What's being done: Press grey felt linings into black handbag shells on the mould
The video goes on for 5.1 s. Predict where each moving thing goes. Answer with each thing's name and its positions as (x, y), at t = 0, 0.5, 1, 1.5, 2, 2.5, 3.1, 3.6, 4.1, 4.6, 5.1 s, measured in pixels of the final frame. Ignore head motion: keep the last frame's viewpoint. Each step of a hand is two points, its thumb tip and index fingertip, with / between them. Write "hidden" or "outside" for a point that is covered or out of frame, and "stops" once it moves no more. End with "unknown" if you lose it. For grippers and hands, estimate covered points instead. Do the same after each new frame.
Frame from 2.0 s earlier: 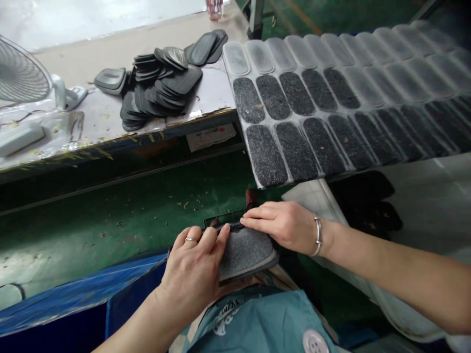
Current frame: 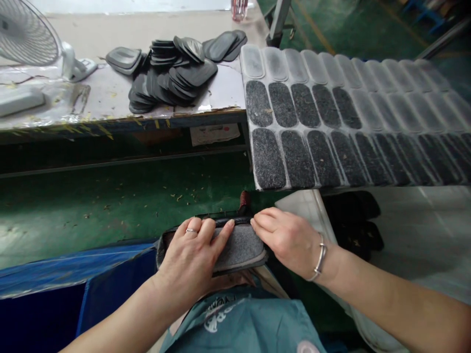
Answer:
black handbag shell with grey felt lining: (219, 246) (217, 250) (208, 256) (209, 255) (206, 255) (203, 255) (203, 254) (203, 253) (208, 251) stops
left hand: (216, 249)/(233, 223) (214, 251)/(233, 224) (172, 244)/(185, 219) (163, 240)/(184, 233) (166, 246)/(185, 237) (154, 245)/(171, 233) (161, 255)/(175, 239) (164, 254)/(177, 238) (169, 252)/(181, 236) (175, 253)/(187, 231) (172, 254)/(186, 231)
right hand: (260, 233)/(253, 231) (262, 231)/(242, 224) (203, 230)/(214, 225) (206, 233)/(215, 223) (188, 233)/(205, 221) (188, 237)/(199, 228) (175, 237)/(196, 228) (196, 229)/(207, 224) (224, 229)/(229, 223) (246, 225)/(243, 222) (235, 227)/(246, 225)

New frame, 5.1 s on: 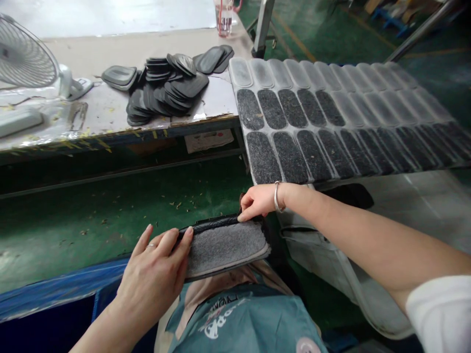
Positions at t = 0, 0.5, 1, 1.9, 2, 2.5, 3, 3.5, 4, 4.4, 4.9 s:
left hand: (182, 253)/(193, 231) (183, 252)/(193, 231) (192, 282)/(198, 267) (207, 271)/(208, 273) (207, 271)/(208, 273) (209, 271)/(209, 274) (207, 274)/(212, 267) (209, 274)/(213, 277) (211, 272)/(213, 275) (215, 270)/(213, 275) (216, 264)/(212, 271)
right hand: (239, 223)/(249, 221) (227, 221)/(250, 219) (247, 271)/(242, 260) (235, 261)/(240, 266) (236, 260)/(240, 266) (234, 258)/(239, 264) (239, 261)/(237, 264) (242, 260)/(238, 267) (234, 262)/(240, 268) (233, 258)/(240, 265) (235, 259)/(240, 258)

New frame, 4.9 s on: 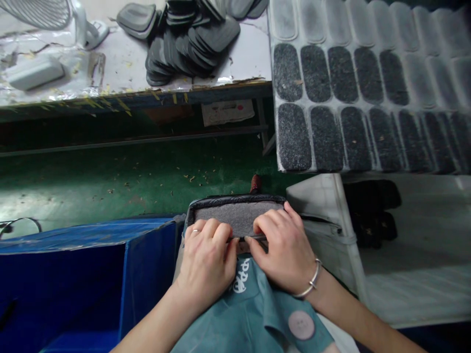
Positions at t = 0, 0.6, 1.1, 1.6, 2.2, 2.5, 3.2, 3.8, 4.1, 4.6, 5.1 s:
left hand: (233, 238)/(229, 243) (237, 235)/(228, 239) (238, 235)/(230, 241) (237, 236)/(230, 239) (236, 241)/(252, 234) (237, 244)/(258, 236) (237, 247)/(257, 236) (237, 248)/(258, 235) (242, 252)/(260, 236) (209, 253)/(208, 247) (212, 245)/(211, 246)
right hand: (252, 236)/(258, 236) (264, 246)/(270, 238) (262, 236)/(268, 240) (270, 237)/(274, 232) (274, 234)/(278, 238) (273, 231)/(279, 228) (277, 230)/(283, 228) (279, 231)/(284, 228) (274, 232)/(278, 224) (246, 245)/(248, 241) (235, 239)/(242, 240)

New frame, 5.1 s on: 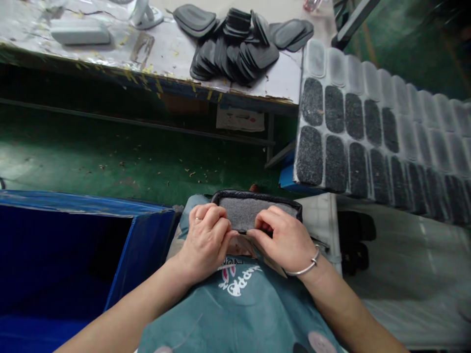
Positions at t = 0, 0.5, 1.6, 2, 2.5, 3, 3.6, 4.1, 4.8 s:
left hand: (233, 232)/(230, 232) (232, 228)/(230, 232) (219, 229)/(220, 230) (219, 228)/(219, 230) (220, 226)/(219, 230) (216, 253)/(235, 241) (219, 248)/(231, 228) (210, 230)/(217, 230) (205, 229)/(214, 232)
right hand: (253, 231)/(260, 232) (252, 230)/(260, 230) (246, 229)/(258, 230) (239, 230)/(255, 227) (241, 227)/(253, 228) (246, 228)/(257, 232) (247, 227)/(257, 228) (255, 231)/(252, 233) (219, 217)/(230, 218)

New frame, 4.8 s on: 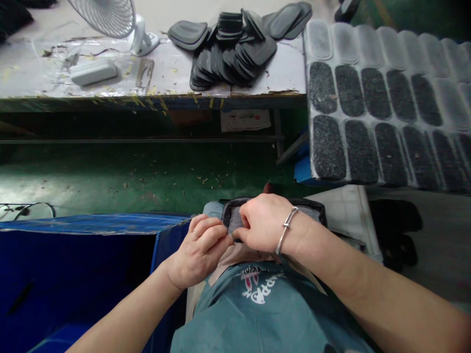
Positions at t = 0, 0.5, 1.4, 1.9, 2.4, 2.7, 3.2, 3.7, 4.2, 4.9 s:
black handbag shell with grey felt lining: (272, 218) (272, 218) (275, 220) (277, 222) (278, 219) (278, 219) (270, 222) (271, 224) (271, 224) (264, 230)
left hand: (225, 242)/(235, 244) (236, 237)/(236, 257) (233, 237)/(235, 253) (230, 242)/(233, 254) (231, 242)/(230, 258) (228, 240)/(231, 243) (237, 242)/(236, 246) (237, 237)/(236, 244) (238, 235)/(237, 244) (233, 230)/(229, 255)
right hand: (237, 228)/(249, 228) (238, 229)/(251, 227) (236, 229)/(247, 224) (236, 232)/(246, 222) (236, 234)/(245, 225) (237, 229)/(250, 226) (249, 228)/(258, 230) (250, 227)/(258, 228) (251, 226)/(258, 229) (244, 228)/(250, 229)

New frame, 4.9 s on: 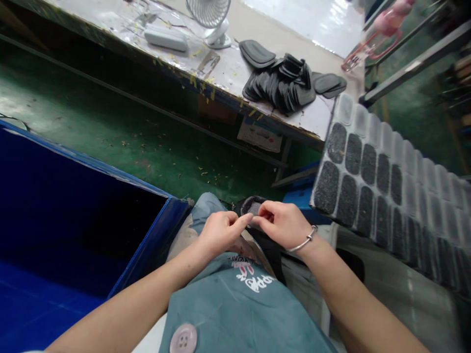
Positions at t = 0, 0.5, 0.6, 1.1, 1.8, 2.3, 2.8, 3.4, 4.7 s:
left hand: (251, 215)/(239, 234) (246, 224)/(243, 234) (247, 222)/(242, 234) (248, 221)/(240, 230) (243, 221)/(238, 232) stops
right hand: (257, 218)/(261, 221) (251, 221)/(256, 217) (252, 220)/(256, 217) (250, 218)/(253, 214) (251, 217)/(253, 214) (252, 216)/(253, 214) (251, 217)/(252, 212) (246, 216)/(249, 208) (253, 216)/(253, 213)

